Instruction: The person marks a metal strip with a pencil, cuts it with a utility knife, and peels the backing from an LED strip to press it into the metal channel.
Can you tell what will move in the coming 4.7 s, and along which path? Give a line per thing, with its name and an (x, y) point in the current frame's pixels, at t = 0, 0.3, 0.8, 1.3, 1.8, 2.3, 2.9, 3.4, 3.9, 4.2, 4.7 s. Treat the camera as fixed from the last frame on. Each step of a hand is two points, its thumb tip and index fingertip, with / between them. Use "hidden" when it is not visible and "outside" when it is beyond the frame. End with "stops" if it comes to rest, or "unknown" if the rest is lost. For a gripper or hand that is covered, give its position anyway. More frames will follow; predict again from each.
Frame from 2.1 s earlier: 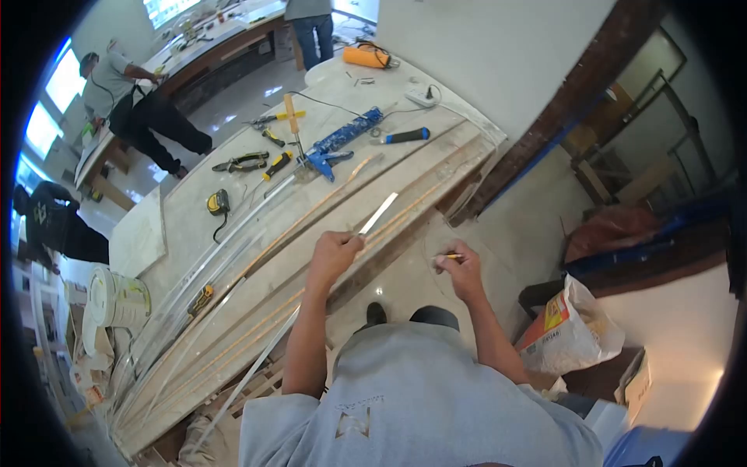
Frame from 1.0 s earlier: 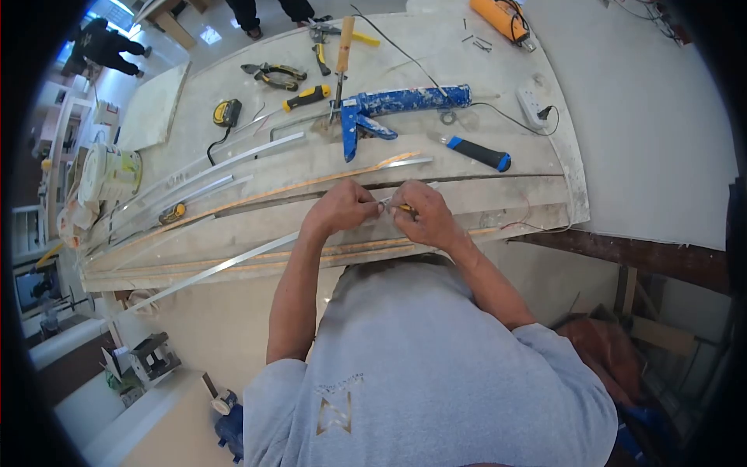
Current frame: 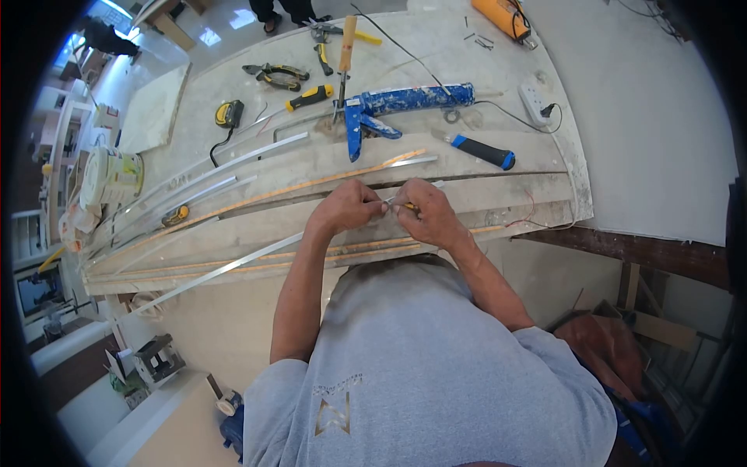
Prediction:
long metal channel with LED strip: (266, 250) (263, 251) (263, 251) (264, 253) (261, 254) (262, 254) (260, 255) (260, 252) (260, 254) (257, 253) (249, 262)
right hand: (400, 210)/(403, 202) (399, 208)/(404, 202) (399, 208)/(403, 204) (400, 205)/(402, 200) (395, 201)/(397, 198) (395, 200)/(396, 194) (397, 206)/(401, 202) (397, 205)/(399, 200) (396, 203)/(398, 199) (404, 183)/(400, 177) (398, 177)/(394, 174)

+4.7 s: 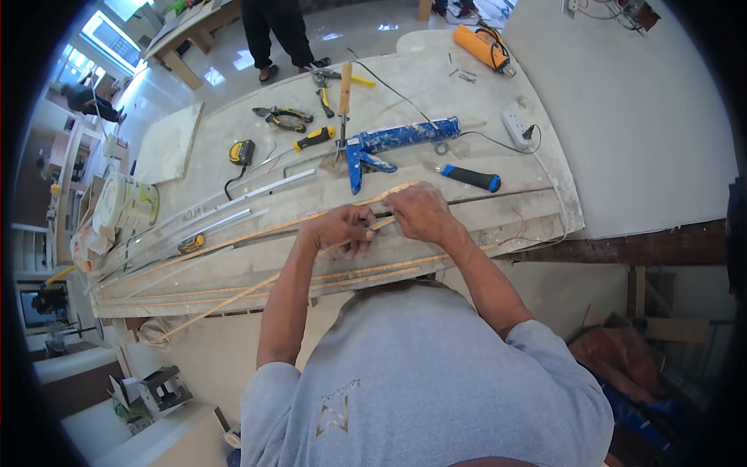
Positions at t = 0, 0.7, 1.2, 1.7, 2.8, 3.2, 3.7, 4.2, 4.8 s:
long metal channel with LED strip: (264, 283) (268, 283) (267, 283) (229, 304) (275, 279) (275, 277) (276, 276) stops
short yellow pencil: hidden hidden (424, 204) (486, 122) hidden hidden hidden hidden hidden
left hand: (375, 233)/(371, 230) (374, 236)/(371, 233) (375, 235)/(373, 231) (377, 214)/(374, 215) (374, 233)/(372, 234) stops
right hand: (394, 205)/(391, 202) (395, 209)/(389, 206) (398, 206)/(392, 179) (487, 406)/(375, 209) (446, 203)/(441, 199) (436, 206)/(436, 197) (427, 208)/(435, 206) (428, 206)/(440, 208) (434, 210)/(439, 203)

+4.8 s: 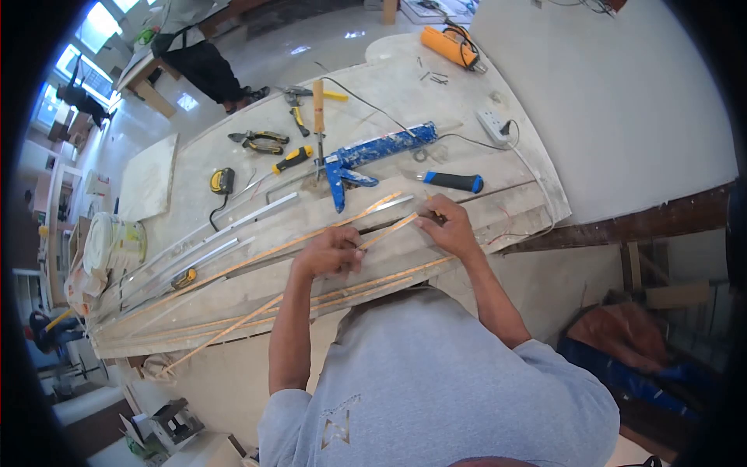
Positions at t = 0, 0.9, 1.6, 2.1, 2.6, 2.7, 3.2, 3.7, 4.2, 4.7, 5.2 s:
long metal channel with LED strip: (274, 300) (277, 281) (278, 280) stops
blue and black utility knife: (452, 181) (437, 177) (454, 231) (445, 229) (446, 229) (445, 230) (444, 230) (444, 230) (441, 229) (438, 227) (434, 228)
right hand: (420, 219)/(424, 212) (446, 184)/(435, 167) (445, 239)/(436, 220) (443, 236)/(434, 217) (443, 238)/(437, 219) (442, 238)/(435, 219) (442, 237)/(435, 218) (442, 237)/(435, 218) (440, 238)/(432, 219) stops

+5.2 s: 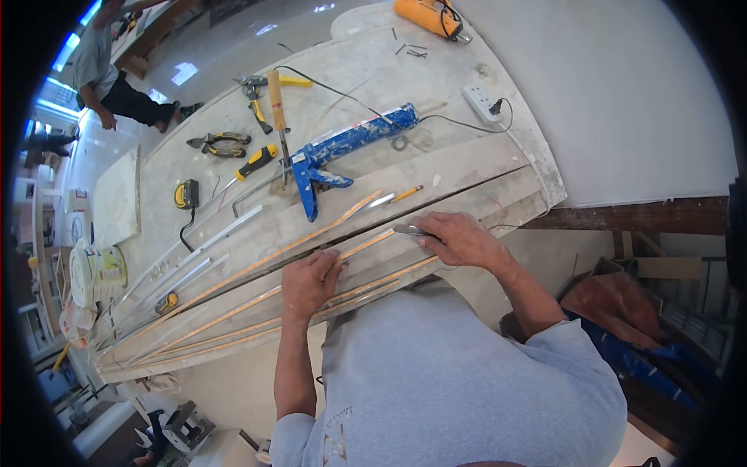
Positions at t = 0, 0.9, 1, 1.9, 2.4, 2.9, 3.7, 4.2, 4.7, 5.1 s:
long metal channel with LED strip: (254, 300) (255, 300) (255, 300) (256, 302) (234, 313) (247, 305) (248, 302) (263, 306) stops
blue and black utility knife: (420, 232) (420, 227) (420, 227) (432, 204) (398, 132) (458, 158) stops
thin white cable with red leads: hidden hidden hidden hidden hidden hidden (494, 187) (551, 185) (540, 178) (537, 174)
right hand: (422, 238)/(416, 220) (424, 233)/(418, 219) (423, 233)/(417, 220) (435, 212)/(422, 197) (391, 151)/(376, 133) (228, 145)/(229, 135) (467, 171)/(473, 172) (468, 176)/(469, 169) (504, 99)/(500, 91) (498, 103)/(495, 99)

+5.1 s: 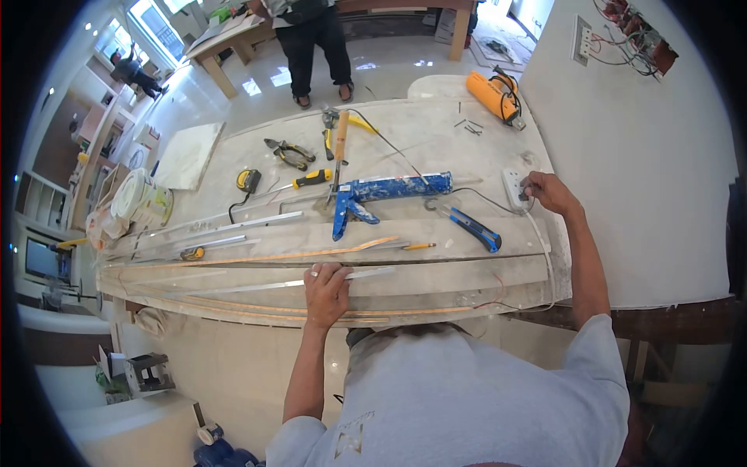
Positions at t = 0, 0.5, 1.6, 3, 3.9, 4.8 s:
thin white cable with red leads: (549, 264) (544, 256) (551, 275) (531, 268) stops
right hand: (528, 189)/(527, 185) (532, 189)/(536, 186) (528, 188)/(532, 188) (405, 275)/(405, 264) (395, 272)/(398, 266) (396, 272)/(400, 266)

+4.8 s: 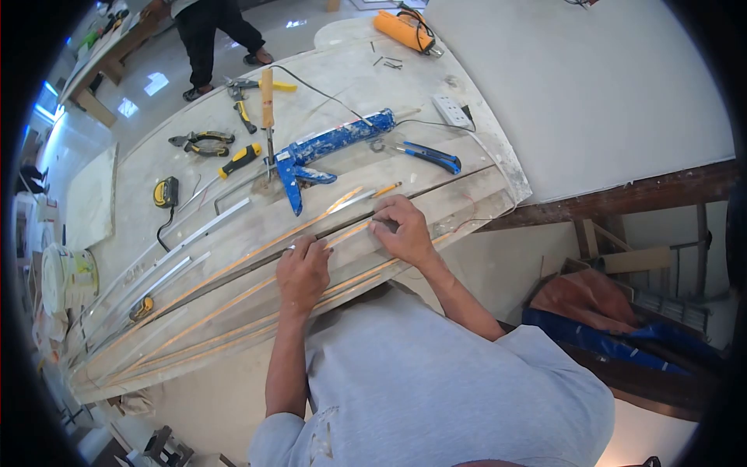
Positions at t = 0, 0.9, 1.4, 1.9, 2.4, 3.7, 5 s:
long metal channel with LED strip: (247, 294) (255, 288) (221, 298) (217, 295) (218, 295) (155, 338) (155, 338)
left hand: (327, 250)/(323, 242) (327, 250)/(324, 248) (344, 248)/(338, 244) (349, 247)/(343, 243) (345, 247)/(338, 246) (317, 449)/(307, 453) (249, 466)/(253, 464)
right hand: (375, 224)/(377, 216) (384, 226)/(382, 221) (368, 236)/(367, 225) (372, 238)/(373, 229) (371, 235)/(371, 225) (299, 404)/(300, 396) (275, 409)/(278, 401)

